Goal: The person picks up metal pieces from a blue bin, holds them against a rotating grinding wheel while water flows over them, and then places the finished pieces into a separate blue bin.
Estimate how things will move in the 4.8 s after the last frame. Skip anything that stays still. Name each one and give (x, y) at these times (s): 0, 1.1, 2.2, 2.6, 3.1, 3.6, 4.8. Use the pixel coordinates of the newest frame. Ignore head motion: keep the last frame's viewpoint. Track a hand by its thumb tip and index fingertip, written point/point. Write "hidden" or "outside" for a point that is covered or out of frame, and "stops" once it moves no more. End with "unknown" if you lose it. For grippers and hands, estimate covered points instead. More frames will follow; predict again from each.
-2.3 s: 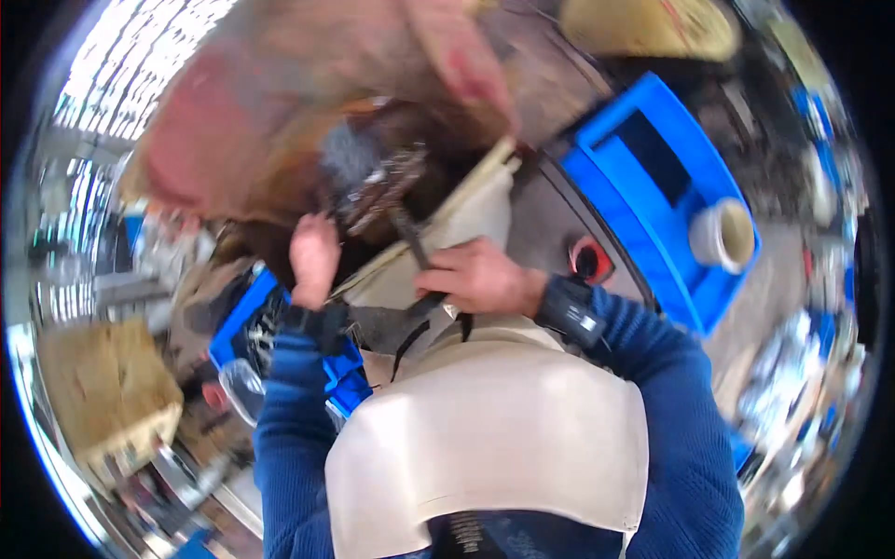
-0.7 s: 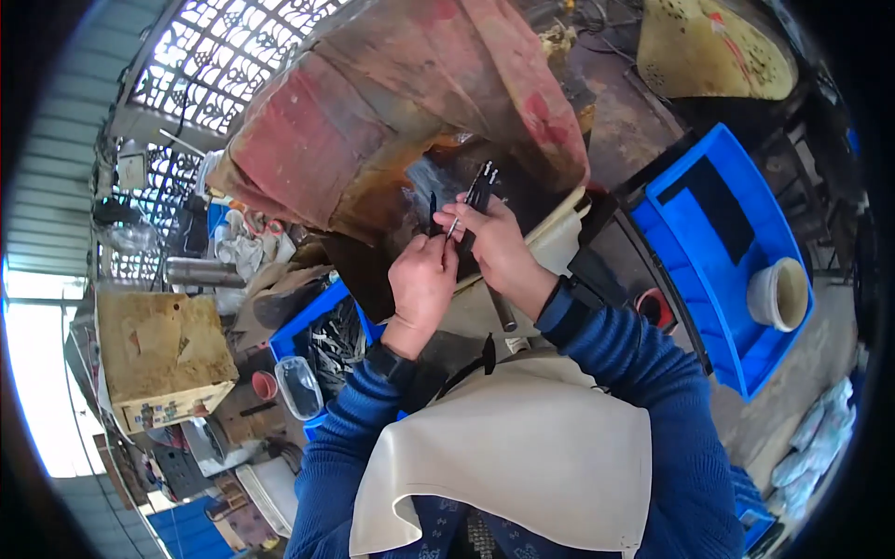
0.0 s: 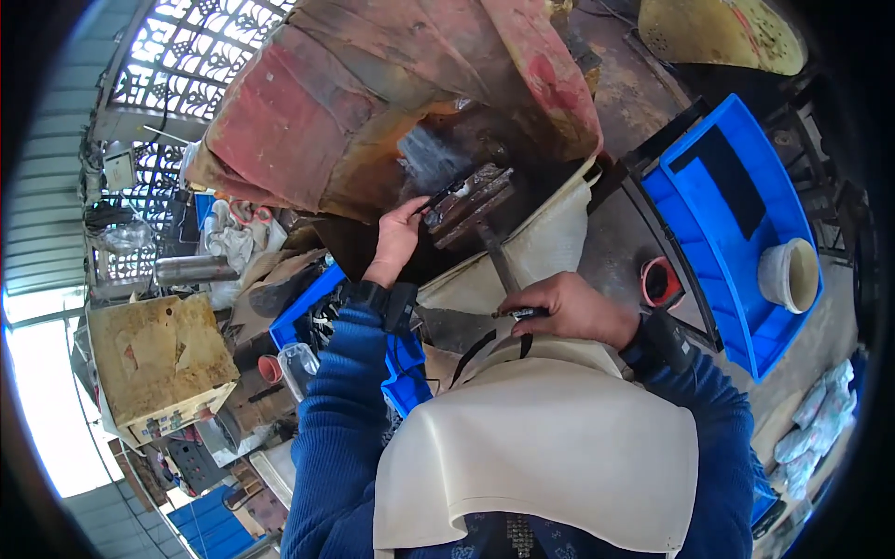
bundle of dark metal strips: (524, 313) (461, 224) (467, 111) (484, 156) (494, 152) (496, 158) (498, 163)
metal clamp fixture with lever handle: (471, 205) (427, 162) stops
left hand: (416, 219)/(425, 201) (333, 281)/(331, 266) (354, 373)/(355, 368) (362, 373)/(358, 366) (331, 370)/(327, 366) (393, 255)/(397, 242) (411, 249)/(415, 243)
right hand: (518, 336)/(509, 314) (455, 234)/(437, 215) (461, 116)/(469, 105) (493, 178)/(483, 171) (503, 178)/(492, 169) (511, 181)/(508, 178) (505, 176)/(515, 170)

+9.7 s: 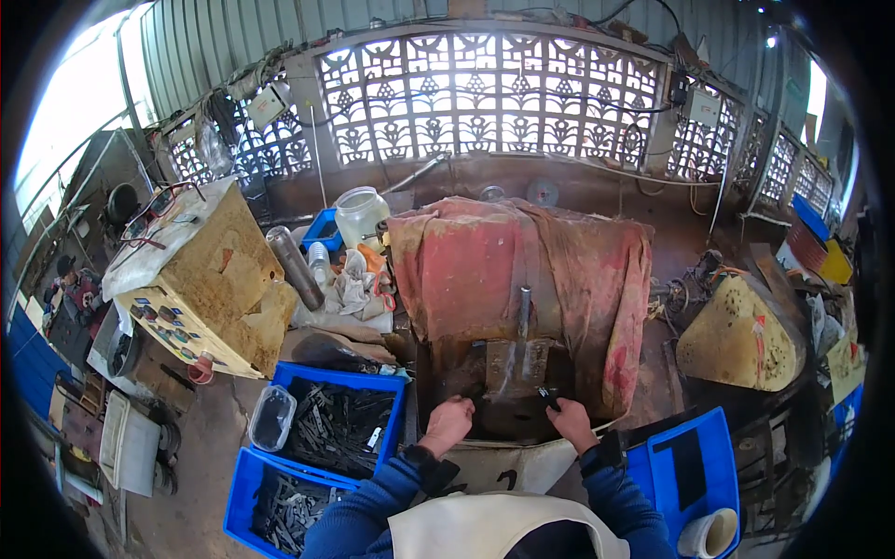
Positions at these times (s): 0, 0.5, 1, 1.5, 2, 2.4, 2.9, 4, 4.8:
bundle of dark metal strips: (548, 398) (551, 397) (534, 276) (515, 284) (506, 280) (505, 280) (513, 281) (538, 372) (556, 477)
metal clamp fixture with lever handle: (516, 363) (516, 363) (517, 365) (518, 367) (510, 367) (511, 367) (518, 365) (507, 383) (527, 410)
left hand: (467, 413)/(471, 412) (467, 413)/(471, 412) (467, 413)/(472, 411) (470, 417)/(476, 414) (466, 417)/(471, 418) (463, 418)/(469, 419) (462, 413)/(468, 410) (451, 393)/(462, 385) (481, 402)/(481, 401)
right hand: (548, 408)/(557, 410) (549, 405)/(558, 407) (528, 284)/(536, 280) (517, 295)/(527, 294) (510, 293)/(518, 294) (509, 294)/(519, 295) (513, 292)/(525, 293) (529, 379)/(537, 370) (540, 486)/(543, 476)

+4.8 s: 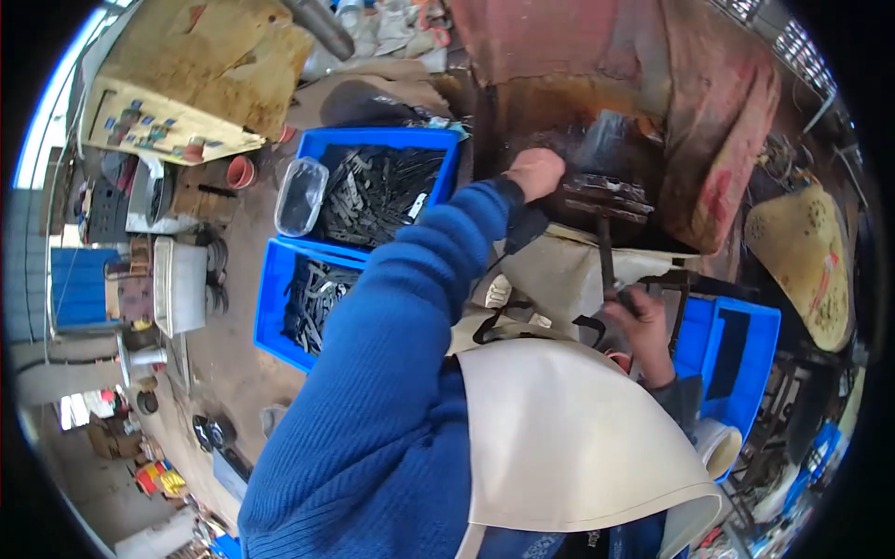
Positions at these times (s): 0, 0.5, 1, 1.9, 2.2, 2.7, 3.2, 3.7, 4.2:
bundle of dark metal strips: (628, 302) (676, 201) (648, 150) (598, 311) (594, 312) (592, 317) (593, 316) (589, 319) (623, 191)
metal clamp fixture with lever handle: (607, 200) (604, 204) (604, 204) (607, 201) (606, 200) (607, 203) (608, 201) (609, 199) (580, 157)
flat dark metal blank: hidden hidden (605, 147) (591, 174) stops
left hand: (549, 177)/(549, 176) (550, 183)/(545, 187) (585, 179)/(599, 168) (557, 169)/(581, 168) (556, 174)/(580, 170) (558, 175)/(581, 173) stops
right hand: (607, 307)/(614, 295) (655, 204)/(649, 202) (634, 139)/(631, 141) (586, 321)/(593, 298) (591, 316)/(594, 297) (592, 324)/(593, 301) (591, 324)/(593, 299) (585, 324)/(590, 300) (622, 200)/(627, 184)

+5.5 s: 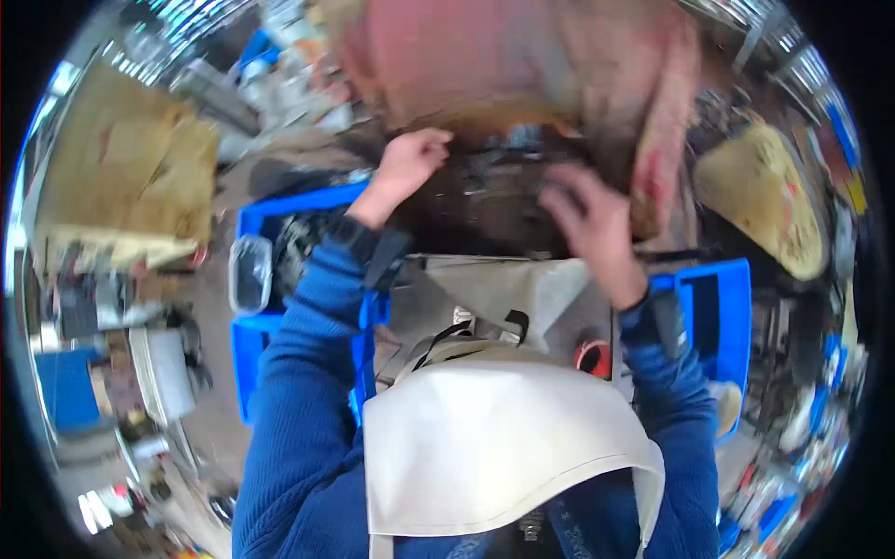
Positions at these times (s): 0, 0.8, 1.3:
bundle of dark metal strips: (562, 193) (343, 193) (239, 544)
left hand: (442, 154)/(453, 140) (376, 139)/(381, 131) (391, 160)/(393, 155)
right hand: (555, 200)/(558, 175) (355, 247)/(357, 223) (270, 557)/(268, 541)

